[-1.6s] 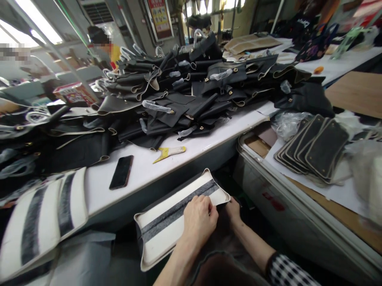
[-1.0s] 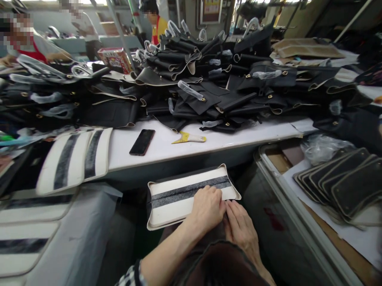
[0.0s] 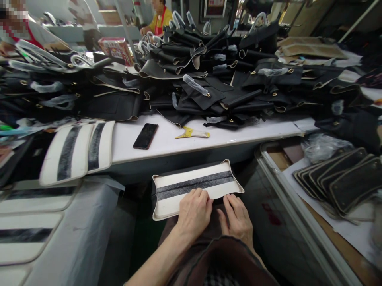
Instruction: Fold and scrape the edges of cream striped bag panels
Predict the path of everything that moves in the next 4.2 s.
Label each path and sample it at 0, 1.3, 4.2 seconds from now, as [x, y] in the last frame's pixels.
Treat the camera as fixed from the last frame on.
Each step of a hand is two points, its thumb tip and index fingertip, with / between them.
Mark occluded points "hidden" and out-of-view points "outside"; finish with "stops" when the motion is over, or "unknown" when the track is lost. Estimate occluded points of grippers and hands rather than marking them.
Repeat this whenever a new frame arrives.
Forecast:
left hand: [209, 199]/[207, 204] [186, 207]/[184, 212] unknown
right hand: [221, 211]/[225, 196] [194, 218]/[195, 204] [244, 190]/[237, 193]

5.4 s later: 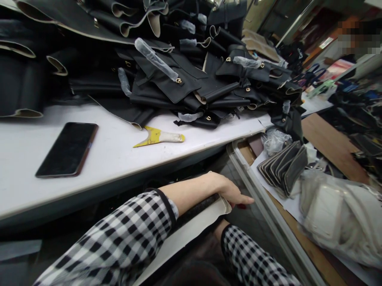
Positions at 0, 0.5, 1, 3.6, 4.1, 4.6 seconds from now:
black bag with cream striped base panel: [182, 234] [194, 211] hidden [189, 210] [184, 214] [179, 228]
left hand: [253, 202]/[231, 212] [252, 206]/[239, 202] unknown

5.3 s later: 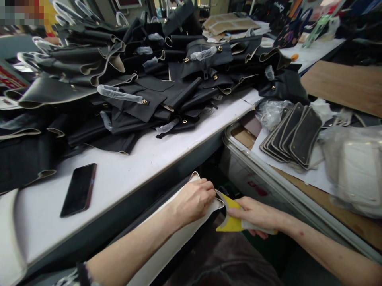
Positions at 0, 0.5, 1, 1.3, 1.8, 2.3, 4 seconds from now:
black bag with cream striped base panel: [167, 234] [169, 229] [168, 222] [170, 221] [170, 220] [168, 225] [162, 232]
yellow scraper tool: [239, 222] [236, 219] [230, 220] [228, 220] [227, 217] [220, 220] [227, 198]
left hand: [214, 197]/[209, 204] [216, 197]/[210, 201] [215, 198]/[208, 202] [212, 199]/[208, 201] [211, 199]/[208, 200] [210, 202]/[207, 203] [208, 207]/[211, 202]
right hand: [226, 208]/[231, 217] [224, 207]/[230, 218] [219, 205]/[225, 218] [218, 205]/[223, 220] [216, 203]/[223, 217] [209, 198]/[214, 227] [215, 193]/[212, 190]

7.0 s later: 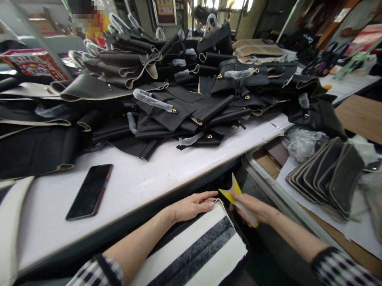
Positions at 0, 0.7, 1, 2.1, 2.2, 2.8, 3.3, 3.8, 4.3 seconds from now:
black bag with cream striped base panel: [194, 253] [205, 245] [204, 244] [197, 255] [195, 258] [183, 270] stops
yellow scraper tool: hidden [226, 194] [224, 194] [228, 205] [228, 207] [233, 220] [233, 219] [245, 204] [224, 199]
left hand: [216, 206]/[219, 193] [221, 208]/[216, 184] [221, 206]/[222, 198] [222, 207]/[216, 210] [222, 207]/[216, 211] [215, 199]/[218, 204] [214, 206]/[217, 204] [215, 207]/[219, 202] [217, 207]/[218, 208]

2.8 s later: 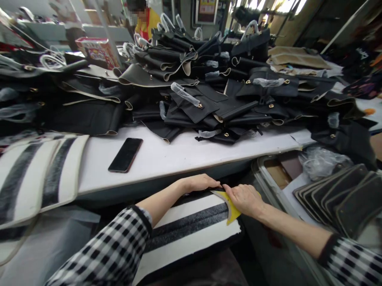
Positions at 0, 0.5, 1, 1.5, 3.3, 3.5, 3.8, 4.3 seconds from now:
black bag with cream striped base panel: [186, 226] [186, 227] [188, 227] [186, 226] hidden [174, 229] [154, 237] [157, 237]
yellow scraper tool: [233, 207] [233, 206] [246, 195] [229, 187] [132, 212] stops
right hand: [225, 187]/[232, 197] [226, 187]/[233, 200] [248, 180]/[239, 199] [221, 185]/[216, 187] [107, 222]/[131, 206] stops

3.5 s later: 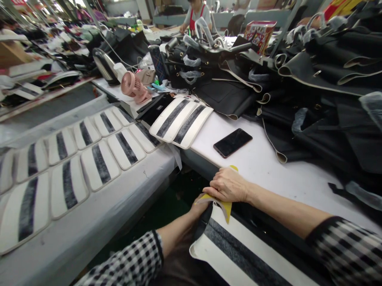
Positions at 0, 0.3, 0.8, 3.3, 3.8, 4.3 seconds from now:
black bag with cream striped base panel: [242, 256] [242, 256] [241, 257] outside hidden hidden
yellow scraper tool: [221, 199] [222, 198] [222, 201] outside [178, 279] [178, 279]
left hand: [213, 193]/[214, 196] [217, 215]/[214, 199] [215, 210]/[211, 215] [204, 270]/[202, 247] unknown
right hand: [204, 190]/[217, 191] [204, 189]/[216, 190] [203, 191]/[217, 192] [174, 274]/[171, 262] [181, 262]/[175, 251] [187, 261]/[177, 247]

